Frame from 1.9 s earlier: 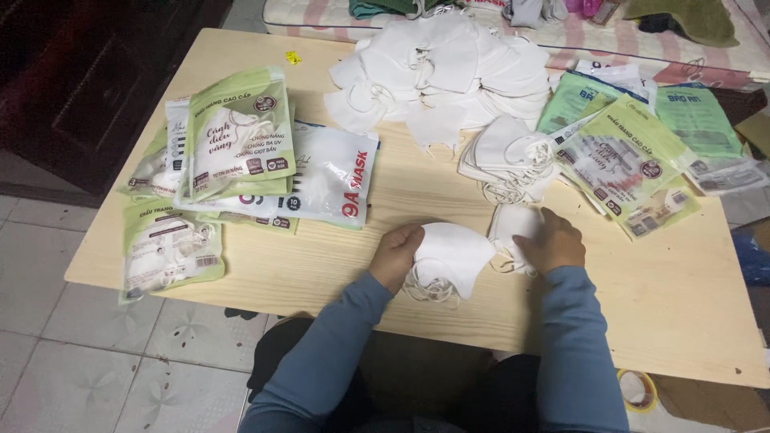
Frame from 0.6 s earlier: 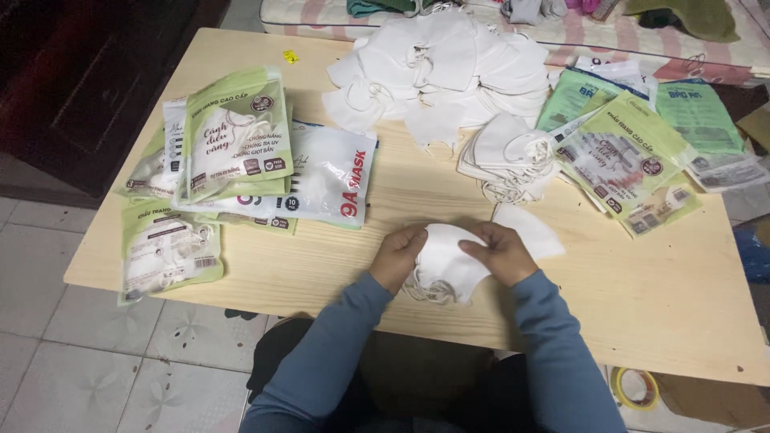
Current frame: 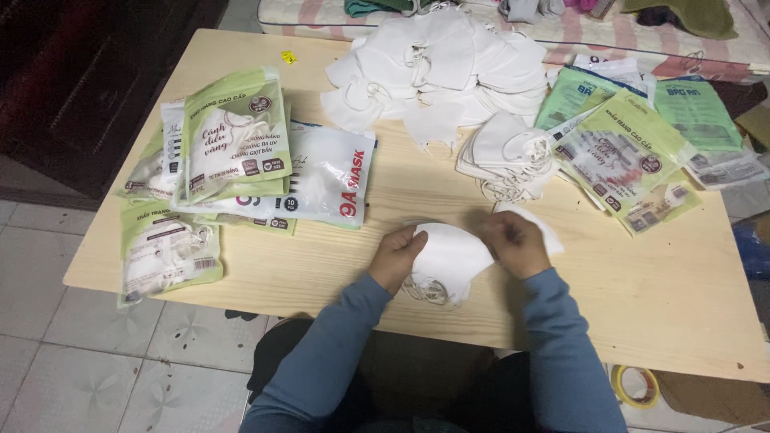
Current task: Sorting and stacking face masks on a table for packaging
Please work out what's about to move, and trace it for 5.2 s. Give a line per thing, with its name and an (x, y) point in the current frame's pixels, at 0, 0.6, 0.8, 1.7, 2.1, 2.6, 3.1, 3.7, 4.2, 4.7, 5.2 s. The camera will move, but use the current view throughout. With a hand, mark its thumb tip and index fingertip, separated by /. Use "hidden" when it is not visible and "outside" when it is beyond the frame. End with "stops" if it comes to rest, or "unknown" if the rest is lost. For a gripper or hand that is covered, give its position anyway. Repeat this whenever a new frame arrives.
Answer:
white folded face mask: (532, 226) (532, 226) (532, 226) (518, 223) (498, 241) (448, 260) (453, 259) (453, 260) (453, 260) (440, 259) hidden
white folded face mask: hidden hidden hidden hidden hidden (520, 220) (520, 220) (520, 220) (517, 223) (482, 238) (446, 257)
right hand: (491, 227)/(484, 222) (516, 236)/(542, 211) (518, 237)/(544, 210) (548, 211)/(551, 207) (530, 211)/(528, 207) (461, 235)/(462, 231) (507, 222)/(511, 215) (528, 233)/(553, 208) (543, 214)/(550, 211) (505, 221)/(504, 217) (462, 240)/(463, 239)

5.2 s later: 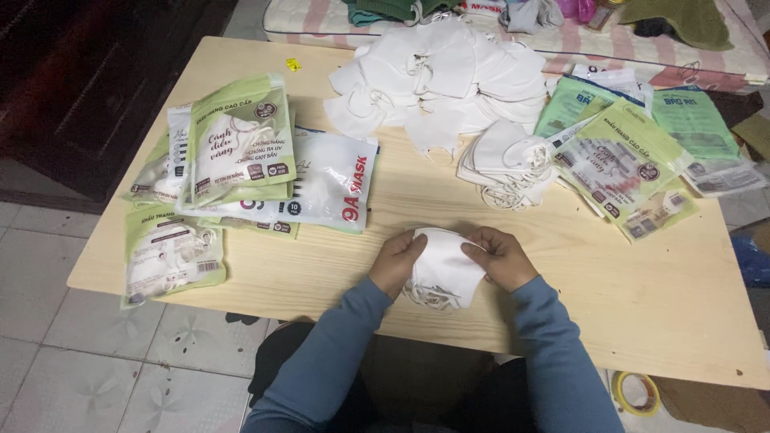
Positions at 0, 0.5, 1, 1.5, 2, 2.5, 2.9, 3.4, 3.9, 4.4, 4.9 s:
stack of white face masks: (445, 267) (442, 253) (440, 254) (438, 254) (439, 260) (437, 257) (431, 253) (436, 264) stops
small stack of white face masks: hidden hidden hidden (505, 241) (530, 231) stops
white folded face mask: (449, 262) (446, 248) (444, 249) (441, 250) (443, 256) (441, 255) (433, 251) hidden hidden hidden hidden
white folded face mask: hidden hidden hidden hidden (533, 225) (531, 226) (499, 236) (438, 265) stops
left hand: (427, 234)/(436, 232) (412, 222)/(420, 214) (409, 221)/(419, 213) (410, 223)/(418, 217) (415, 235)/(426, 219) (419, 239)/(429, 229) (419, 228)/(424, 225) (423, 233)/(432, 234) stops
right hand: (464, 246)/(465, 245) (460, 249)/(469, 220) (467, 251)/(475, 218) (511, 242)/(527, 210) (538, 234)/(564, 206) (546, 224)/(553, 212) (518, 219)/(526, 215) (452, 241)/(456, 234) (528, 229)/(559, 208) (523, 231)/(561, 204) (530, 229)/(556, 208)

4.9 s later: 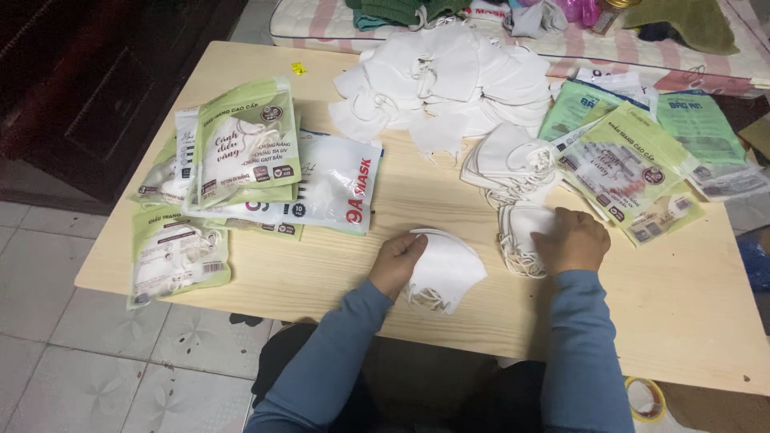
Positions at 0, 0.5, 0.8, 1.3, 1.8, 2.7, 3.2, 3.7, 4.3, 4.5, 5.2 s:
white folded face mask: (532, 231) (532, 220) (488, 250) (446, 268) (447, 267) (450, 266) (446, 263) hidden hidden hidden hidden
white folded face mask: hidden hidden hidden (542, 231) (542, 231) (542, 231) (530, 224) (460, 262) (451, 267) (446, 267) (443, 268)
left hand: (426, 233)/(436, 241) (420, 235)/(428, 238) (416, 232)/(425, 237) (422, 234)/(433, 241) (424, 238)/(431, 237) (425, 236)/(432, 237) (419, 235)/(425, 235) (413, 229)/(423, 234) (420, 234)/(427, 236) (421, 244)/(423, 236) (418, 258)/(422, 254)
right hand: (533, 233)/(559, 212) (564, 211)/(570, 212) (509, 228)/(509, 221) (460, 246)/(461, 242) (466, 244)/(468, 240) (527, 234)/(564, 211) (558, 215)/(564, 213) (475, 244)/(479, 236) (510, 230)/(509, 221) (526, 234)/(562, 207) (534, 239)/(561, 212)

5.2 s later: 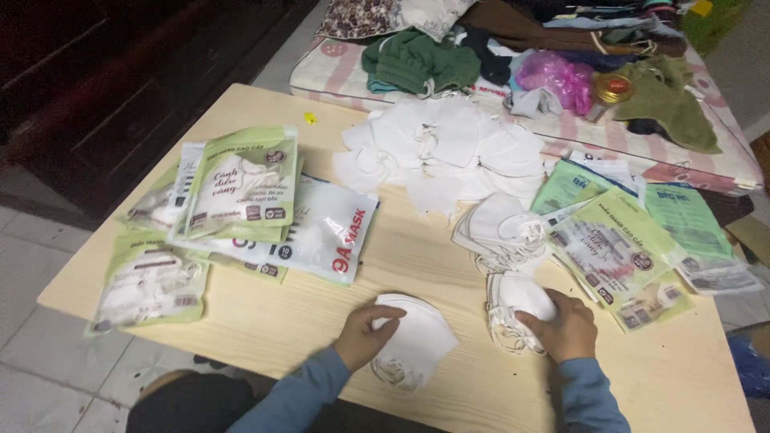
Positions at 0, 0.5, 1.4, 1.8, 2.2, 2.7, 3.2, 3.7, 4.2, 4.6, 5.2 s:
stack of white face masks: (414, 340) (419, 335) (428, 343) (429, 341) (437, 341) (428, 347) (430, 344) (430, 345) (425, 349) (422, 352) (422, 340)
white folded face mask: (526, 300) (527, 324) (412, 364) (420, 356) (436, 361) (423, 377) (419, 364) (419, 365) hidden hidden hidden
white folded face mask: hidden hidden (517, 311) (517, 311) (517, 311) (517, 311) (514, 308) (502, 303) (433, 354) (424, 355) (424, 343)
left hand: (397, 320)/(402, 317) (409, 313)/(416, 306) (418, 309)/(421, 304) (420, 310)/(420, 305) (421, 312)/(424, 306) (401, 313)/(410, 306) (408, 310)/(413, 302) (406, 311)/(417, 312) (405, 306)/(418, 300) (411, 314)/(420, 305) (401, 303)/(407, 292)
right hand: (518, 314)/(547, 289) (545, 324)/(559, 312) (457, 315)/(455, 308) (512, 317)/(542, 287) (512, 321)/(547, 288) (510, 324)/(542, 294) (510, 319)/(537, 292) (520, 295)/(531, 296) (442, 337)/(447, 329) (424, 342)/(429, 331) (507, 315)/(536, 284)

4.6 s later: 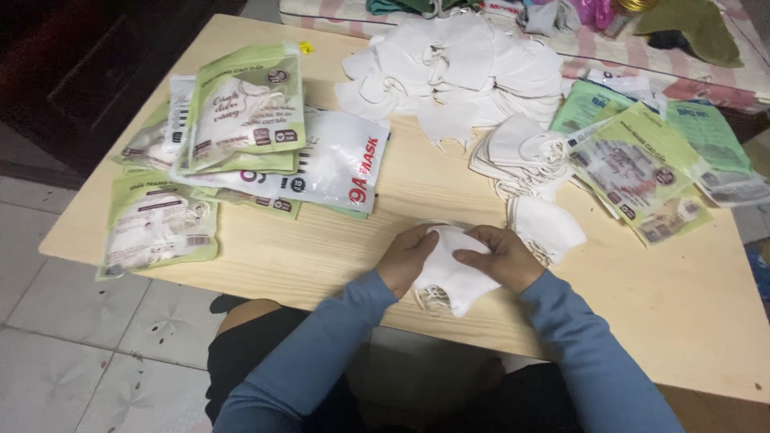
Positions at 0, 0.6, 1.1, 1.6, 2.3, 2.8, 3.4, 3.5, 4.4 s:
white folded face mask: (550, 225) (550, 225) (535, 221) (527, 215) (451, 261) (459, 254) stops
left hand: (439, 230)/(445, 225) (427, 221)/(431, 213) (426, 220)/(429, 214) (421, 220)/(423, 215) (431, 228)/(435, 220) (426, 225)/(432, 216) stops
right hand: (453, 258)/(456, 248) (531, 232)/(560, 200) (533, 234)/(560, 202) (562, 196)/(566, 194) (461, 236)/(462, 234) (529, 226)/(556, 196) (528, 229)/(560, 199) (526, 232)/(556, 210) (529, 236)/(549, 224)

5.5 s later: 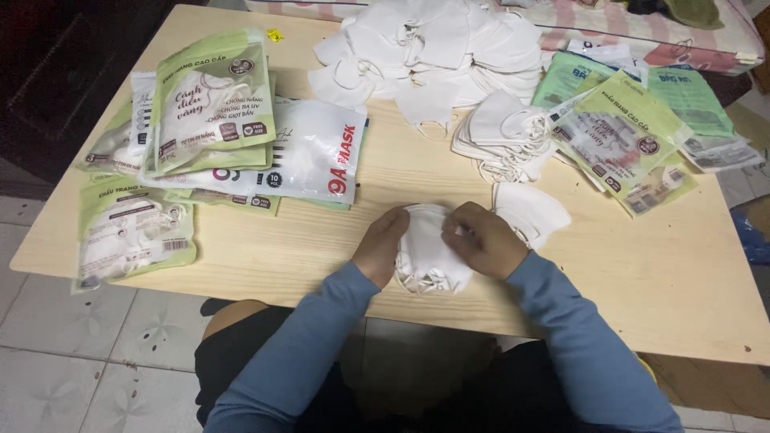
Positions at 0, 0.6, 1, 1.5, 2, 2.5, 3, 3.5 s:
stack of white face masks: (432, 249) (432, 246) (433, 244) (432, 242) (422, 228) (418, 225) (412, 224) (411, 230)
white folded face mask: (436, 245) (438, 244) (438, 242) (437, 241) (422, 219) (417, 218) (414, 218) (412, 224)
bunch of white face masks: hidden hidden hidden hidden (455, 248) (457, 245) (491, 225) (494, 223)
left hand: (412, 209)/(412, 201) (410, 211)/(414, 203) (409, 213)/(414, 205) (410, 211)/(413, 203) (384, 196)/(387, 189) (379, 195)/(383, 191) (382, 196)/(387, 192) (390, 205)/(397, 197)
right hand: (447, 238)/(449, 231) (473, 217)/(471, 208) (526, 212)/(547, 180) (537, 203)/(544, 193) (437, 242)/(455, 208) (451, 237)/(457, 210) (494, 224)/(503, 195) (506, 223)/(500, 202)

